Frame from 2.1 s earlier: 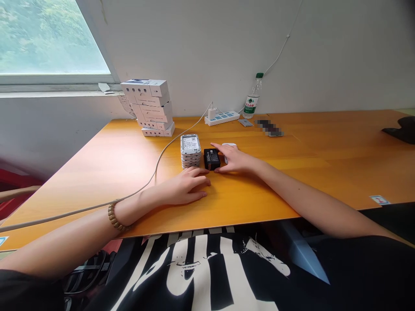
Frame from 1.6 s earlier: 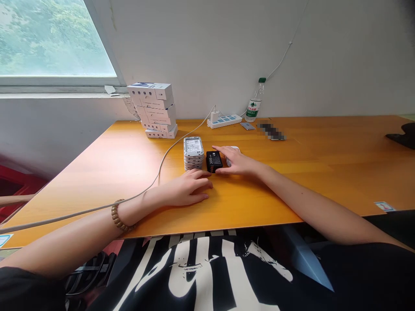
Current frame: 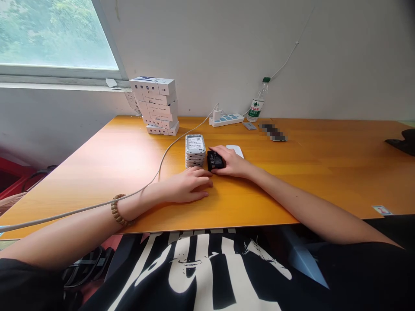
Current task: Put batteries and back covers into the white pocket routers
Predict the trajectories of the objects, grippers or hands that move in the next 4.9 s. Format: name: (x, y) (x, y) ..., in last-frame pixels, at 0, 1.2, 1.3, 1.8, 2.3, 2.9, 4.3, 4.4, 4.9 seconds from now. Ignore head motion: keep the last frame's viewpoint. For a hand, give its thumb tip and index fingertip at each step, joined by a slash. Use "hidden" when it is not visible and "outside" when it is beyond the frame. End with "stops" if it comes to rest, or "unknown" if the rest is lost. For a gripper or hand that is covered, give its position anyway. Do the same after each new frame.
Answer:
white pocket router body: (195, 144) (195, 144) (195, 144) (195, 144) (195, 144) (197, 149) (213, 188) stops
black battery: (216, 158) (216, 158) (216, 158) (215, 157) (215, 157) (217, 157) (211, 180) stops
left hand: (207, 193)/(212, 189) (207, 194)/(211, 190) (208, 194)/(211, 190) (194, 160)/(197, 162) (193, 153)/(186, 139) (197, 162)/(189, 140) (213, 213)/(212, 171) stops
right hand: (212, 171)/(207, 149) (212, 169)/(209, 149) (212, 170)/(209, 149) (218, 162)/(214, 146) (218, 166)/(213, 152) (218, 166)/(213, 151) (216, 195)/(215, 179) (216, 195)/(216, 180) (215, 189)/(214, 182)

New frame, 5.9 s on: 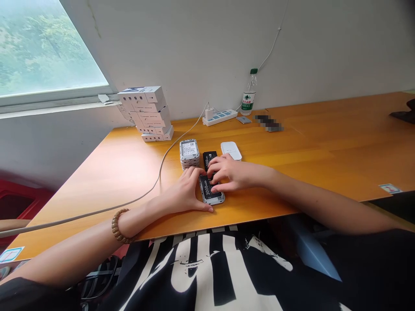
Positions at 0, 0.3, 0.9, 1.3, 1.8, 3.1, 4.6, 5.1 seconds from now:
white pocket router body: (211, 188) (216, 189) (216, 188) (213, 188) (211, 188) (207, 193) (206, 198) (202, 185)
white back cover: (231, 150) (231, 150) (231, 150) (231, 150) (230, 149) (209, 190) (207, 197) (204, 184)
left hand: (215, 213)/(208, 178) (213, 212)/(208, 181) (212, 211)/(208, 181) (214, 211)/(210, 181) (213, 213)/(210, 181) (210, 215)/(213, 167) (206, 174)/(199, 192) (197, 162)/(196, 181)
right hand: (213, 192)/(216, 192) (210, 186)/(213, 187) (214, 168)/(206, 158) (216, 160)/(210, 147) (224, 161)/(220, 140) (220, 208)/(210, 191) (207, 182)/(219, 186) (210, 193)/(219, 197)

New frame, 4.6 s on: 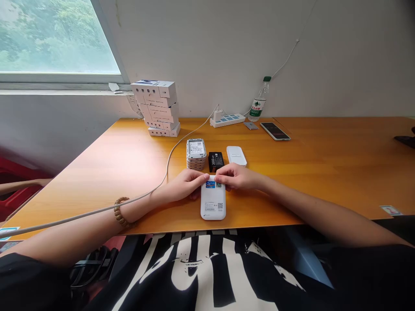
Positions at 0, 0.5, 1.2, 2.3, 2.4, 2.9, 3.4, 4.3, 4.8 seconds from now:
white pocket router body: (213, 199) (213, 185) (213, 196) (239, 146) (252, 141) (253, 156) (253, 156) (247, 150) (247, 150)
white pocket router body: (196, 149) (196, 149) (196, 149) (196, 149) (196, 149) (196, 149) (197, 149) (216, 191) (217, 189)
black battery: (216, 159) (216, 159) (216, 159) (216, 159) (216, 159) (216, 159) (216, 159) (216, 159) (220, 176)
white back cover: (213, 198) (212, 184) (213, 194) (240, 145) (252, 140) (253, 154) (253, 154) (248, 150) (248, 150)
left hand: (212, 175)/(202, 191) (205, 162)/(200, 181) (208, 173)/(195, 192) (202, 169)/(194, 180) (197, 163)/(194, 171) (200, 159)/(193, 144) (198, 170)/(199, 132) (219, 211)/(223, 169) (220, 217)/(218, 160)
right hand: (213, 182)/(222, 188) (215, 194)/(222, 199) (219, 209)/(218, 208) (242, 162)/(236, 128) (251, 152)/(248, 125) (255, 166)/(248, 143) (258, 165)/(246, 145) (218, 170)/(210, 158) (224, 192)/(221, 178)

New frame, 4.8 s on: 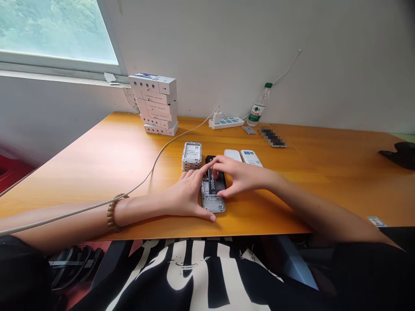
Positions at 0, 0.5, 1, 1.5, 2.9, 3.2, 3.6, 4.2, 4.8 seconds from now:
white pocket router body: (213, 194) (213, 198) (215, 198) (215, 197) (214, 199) (215, 198) (218, 204) (218, 207) (215, 193)
black battery: (217, 180) (213, 192) (215, 195) (215, 195) hidden hidden hidden hidden hidden
white back cover: (233, 156) (233, 156) (233, 156) (233, 158) (214, 197) (215, 197) (218, 203) (218, 206) (215, 192)
left hand: (215, 223)/(216, 163) (214, 222)/(217, 163) (215, 222)/(221, 177) (216, 221)/(223, 181) (211, 217)/(219, 184) (212, 219)/(220, 181) (211, 225)/(225, 186) (216, 180)/(209, 197) (218, 193)/(202, 205)
right hand: (219, 196)/(217, 182) (214, 195)/(212, 190) (221, 181)/(221, 183) (227, 169)/(232, 171) (215, 211)/(222, 204) (221, 190)/(237, 195) (216, 182)/(222, 195) (219, 191)/(226, 199) (217, 175)/(226, 187)

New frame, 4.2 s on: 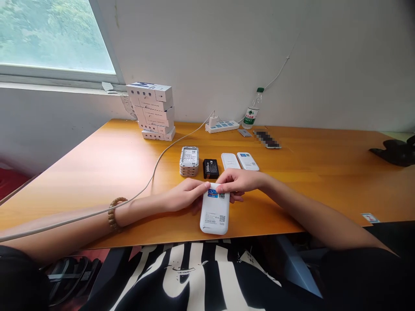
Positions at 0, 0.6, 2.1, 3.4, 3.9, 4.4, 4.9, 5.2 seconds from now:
white pocket router body: (215, 209) (211, 196) (250, 157) stops
white pocket router body: (189, 157) (189, 157) (189, 157) (201, 181) (204, 203) (205, 199) stops
black battery: (210, 167) (210, 167) (210, 167) (210, 167) (210, 167) (213, 177) (204, 193) (205, 197)
white back cover: (215, 208) (211, 195) (250, 157) stops
left hand: (212, 183)/(206, 200) (215, 195)/(200, 208) (191, 156)/(188, 141) (206, 202)/(213, 172) (205, 228)/(214, 195) (206, 228)/(208, 183) (207, 226)/(210, 182) (208, 226)/(210, 188)
right hand: (216, 193)/(224, 201) (214, 178)/(222, 189) (251, 169)/(240, 145) (215, 178)/(208, 161) (210, 177)/(207, 164) (212, 193)/(214, 177) (204, 199)/(207, 192) (206, 204)/(206, 198)

